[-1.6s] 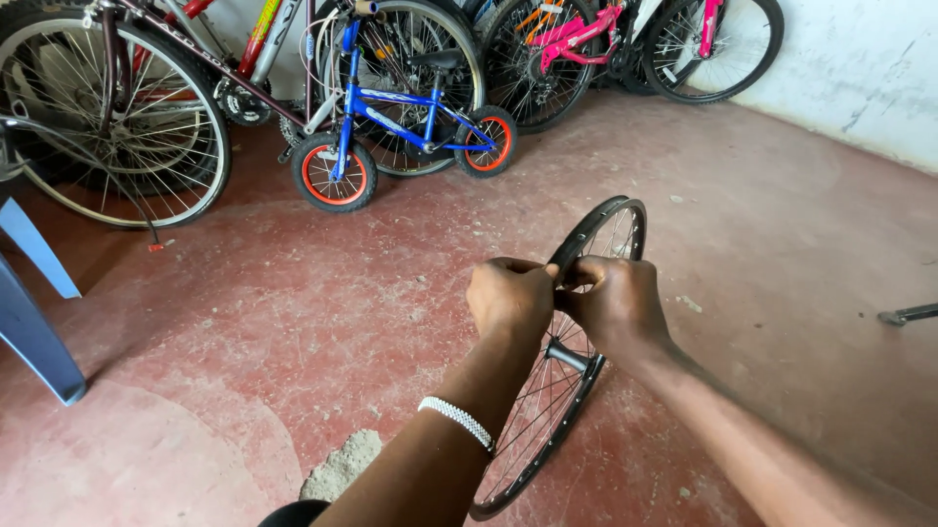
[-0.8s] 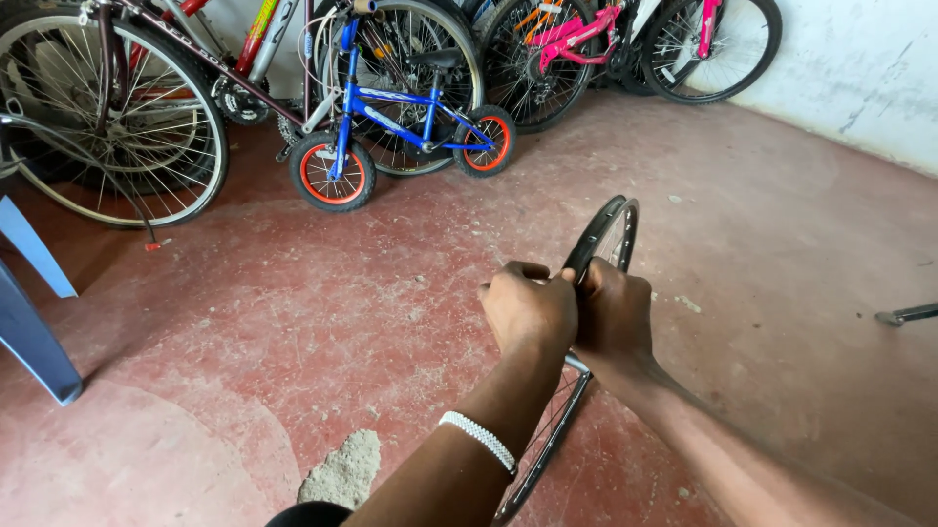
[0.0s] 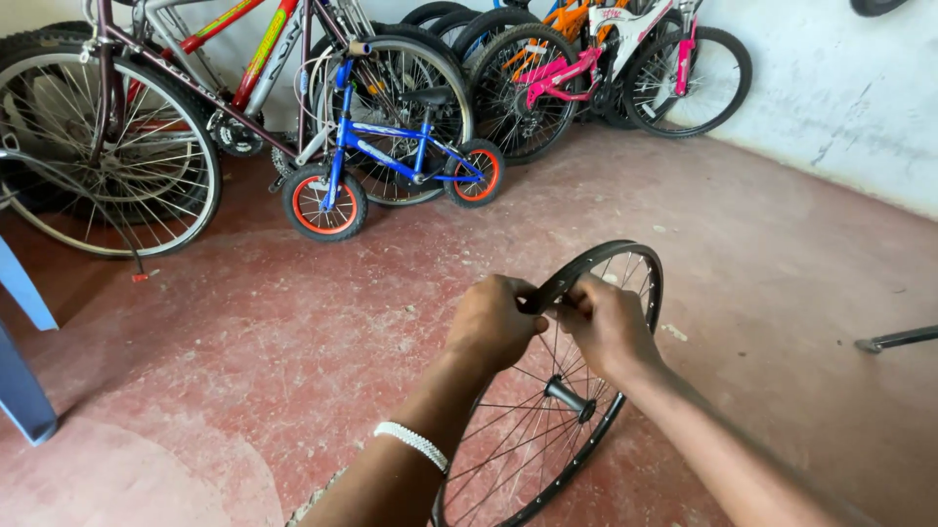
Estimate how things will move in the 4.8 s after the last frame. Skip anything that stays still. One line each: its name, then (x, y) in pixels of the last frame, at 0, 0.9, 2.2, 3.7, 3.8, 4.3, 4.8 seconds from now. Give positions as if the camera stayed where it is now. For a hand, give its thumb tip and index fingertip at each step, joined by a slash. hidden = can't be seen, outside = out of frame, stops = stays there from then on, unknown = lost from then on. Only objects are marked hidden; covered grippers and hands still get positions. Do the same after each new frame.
black spoked bicycle wheel without tire: (566, 395) (571, 389) (573, 385) (554, 376) stops
left hand: (547, 326)/(537, 303) (549, 307)/(544, 285) (543, 303)/(548, 287) (532, 300)/(527, 316) (541, 314)/(531, 322) (532, 313)/(515, 316) (543, 317)/(527, 306)
right hand: (559, 314)/(562, 309) (558, 324)/(547, 315) (559, 314)/(544, 305) (544, 335)/(539, 337) (556, 325)/(548, 340) (535, 334)/(528, 309) (535, 322)/(553, 315)

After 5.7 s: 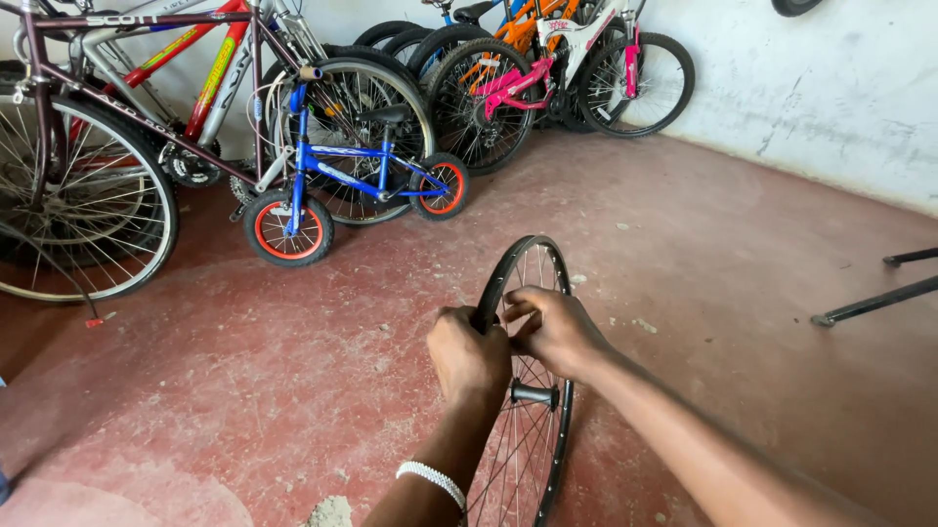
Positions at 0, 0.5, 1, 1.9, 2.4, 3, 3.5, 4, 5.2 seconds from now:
small round metal spoke wrench: hidden hidden hidden hidden hidden hidden (528, 351) (500, 333) (503, 323)
left hand: (491, 337)/(492, 329) (521, 333)/(499, 334) (525, 336)/(495, 354) (496, 336)/(487, 336) (517, 327)/(492, 339) (514, 326)/(501, 307) (513, 311)/(502, 285) (498, 305)/(499, 284) (493, 302)/(496, 299)
right hand: (503, 350)/(503, 308) (530, 301)/(524, 324) (519, 332)/(515, 316) (527, 353)/(482, 326) (510, 327)/(517, 336) (495, 328)/(518, 321) (535, 351)/(538, 349) (509, 329)/(504, 320) (507, 323)/(500, 306)

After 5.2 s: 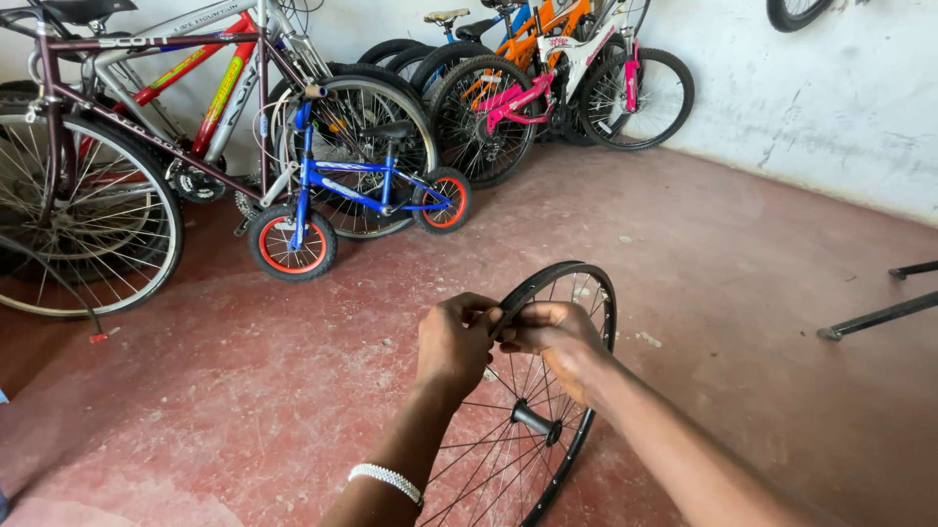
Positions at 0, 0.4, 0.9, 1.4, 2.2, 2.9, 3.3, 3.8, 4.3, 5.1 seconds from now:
small round metal spoke wrench: (506, 337) (507, 338) (508, 341) (509, 343) (529, 341) (522, 351) (520, 344) (518, 336) hidden hidden
left hand: (496, 316)/(499, 313) (495, 314)/(503, 317) (502, 311)/(478, 323) (493, 314)/(500, 330) (515, 323)/(497, 314) (514, 329)/(511, 326) (518, 320)/(502, 330) (503, 320)/(507, 328) (501, 321)/(509, 326) (507, 336)/(515, 353)
right hand: (510, 337)/(503, 319) (514, 332)/(513, 301) (507, 329)/(515, 334) (512, 339)/(508, 325) (531, 354)/(523, 326) (530, 361)/(523, 345) (512, 335)/(531, 359) (527, 349)/(518, 333) (503, 349)/(506, 328) (527, 351)/(519, 342)

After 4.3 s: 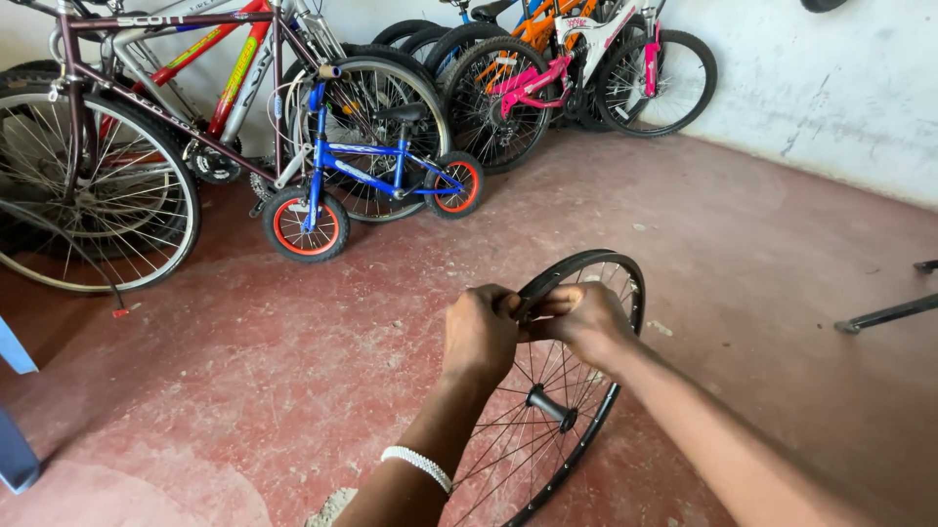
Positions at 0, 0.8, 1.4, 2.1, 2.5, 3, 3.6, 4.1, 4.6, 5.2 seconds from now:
left hand: (512, 304)/(519, 309) (518, 319)/(525, 336) (509, 309)/(514, 314) (503, 304)/(516, 302) (509, 304)/(525, 305) (557, 318)/(533, 318) (522, 317)/(515, 300) (520, 319)/(511, 301) (524, 322)/(516, 303) (548, 322)/(537, 306)
right hand: (513, 332)/(516, 311) (537, 335)/(529, 325) (530, 335)/(518, 314) (510, 334)/(512, 310) (513, 316)/(507, 306) (554, 311)/(547, 320) (529, 338)/(516, 311) (521, 341)/(516, 318) (511, 338)/(519, 321) (541, 313)/(551, 318)

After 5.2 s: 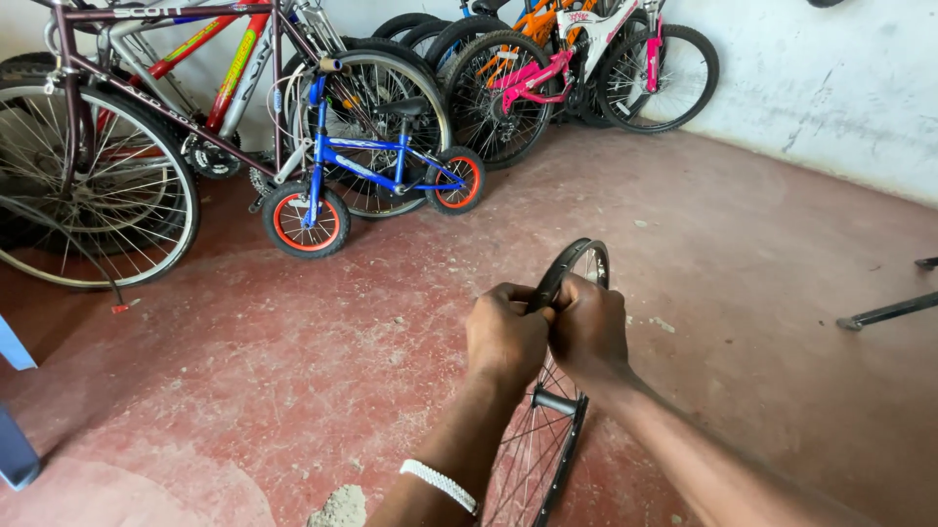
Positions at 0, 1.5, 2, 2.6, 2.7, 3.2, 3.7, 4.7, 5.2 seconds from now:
black spoked bicycle wheel without tire: (551, 400) (561, 393) (547, 390) (511, 404) (512, 409) (512, 406) stops
small round metal spoke wrench: hidden (560, 323) (546, 319) (501, 325) (501, 321) (502, 318) (504, 322) (508, 315) (509, 311)
left hand: (548, 320)/(538, 304) (533, 304)/(529, 325) (506, 301)/(508, 306) (492, 291)/(488, 292) (494, 291)/(491, 287) (494, 291)/(494, 292) stops
right hand: (542, 311)/(551, 316) (563, 331)/(575, 336) (554, 328)/(561, 328) (506, 327)/(513, 317) (503, 324)/(510, 311) (516, 312)/(507, 308) (497, 332)/(502, 308) (487, 328)/(492, 310) (507, 328)/(510, 319)

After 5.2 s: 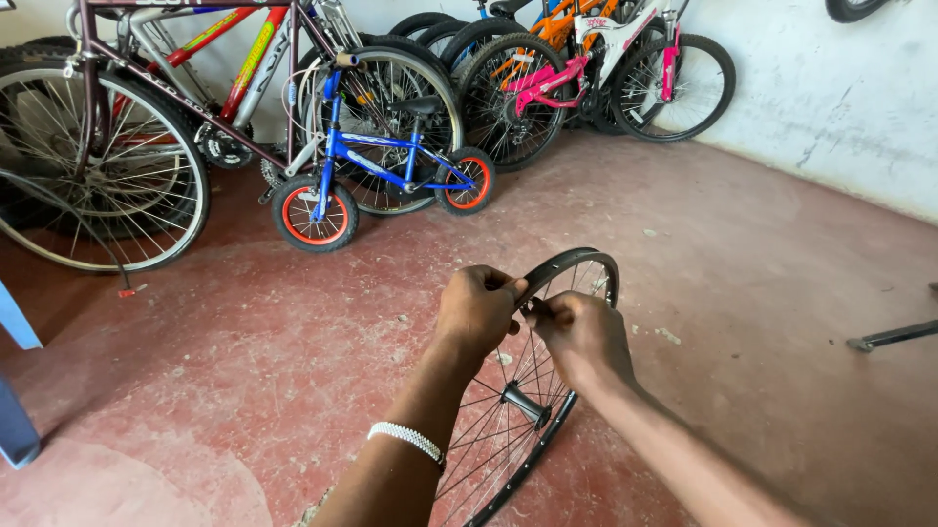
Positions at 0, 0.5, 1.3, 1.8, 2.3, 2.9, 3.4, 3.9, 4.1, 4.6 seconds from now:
right hand: (527, 328)/(531, 319) (532, 322)/(518, 310) (528, 321)/(520, 311) (547, 326)/(534, 319) (512, 337)/(518, 326) (537, 312)/(534, 324) (529, 325)/(524, 302) (491, 322)/(503, 310) (524, 322)/(525, 318) (528, 315)/(538, 308)

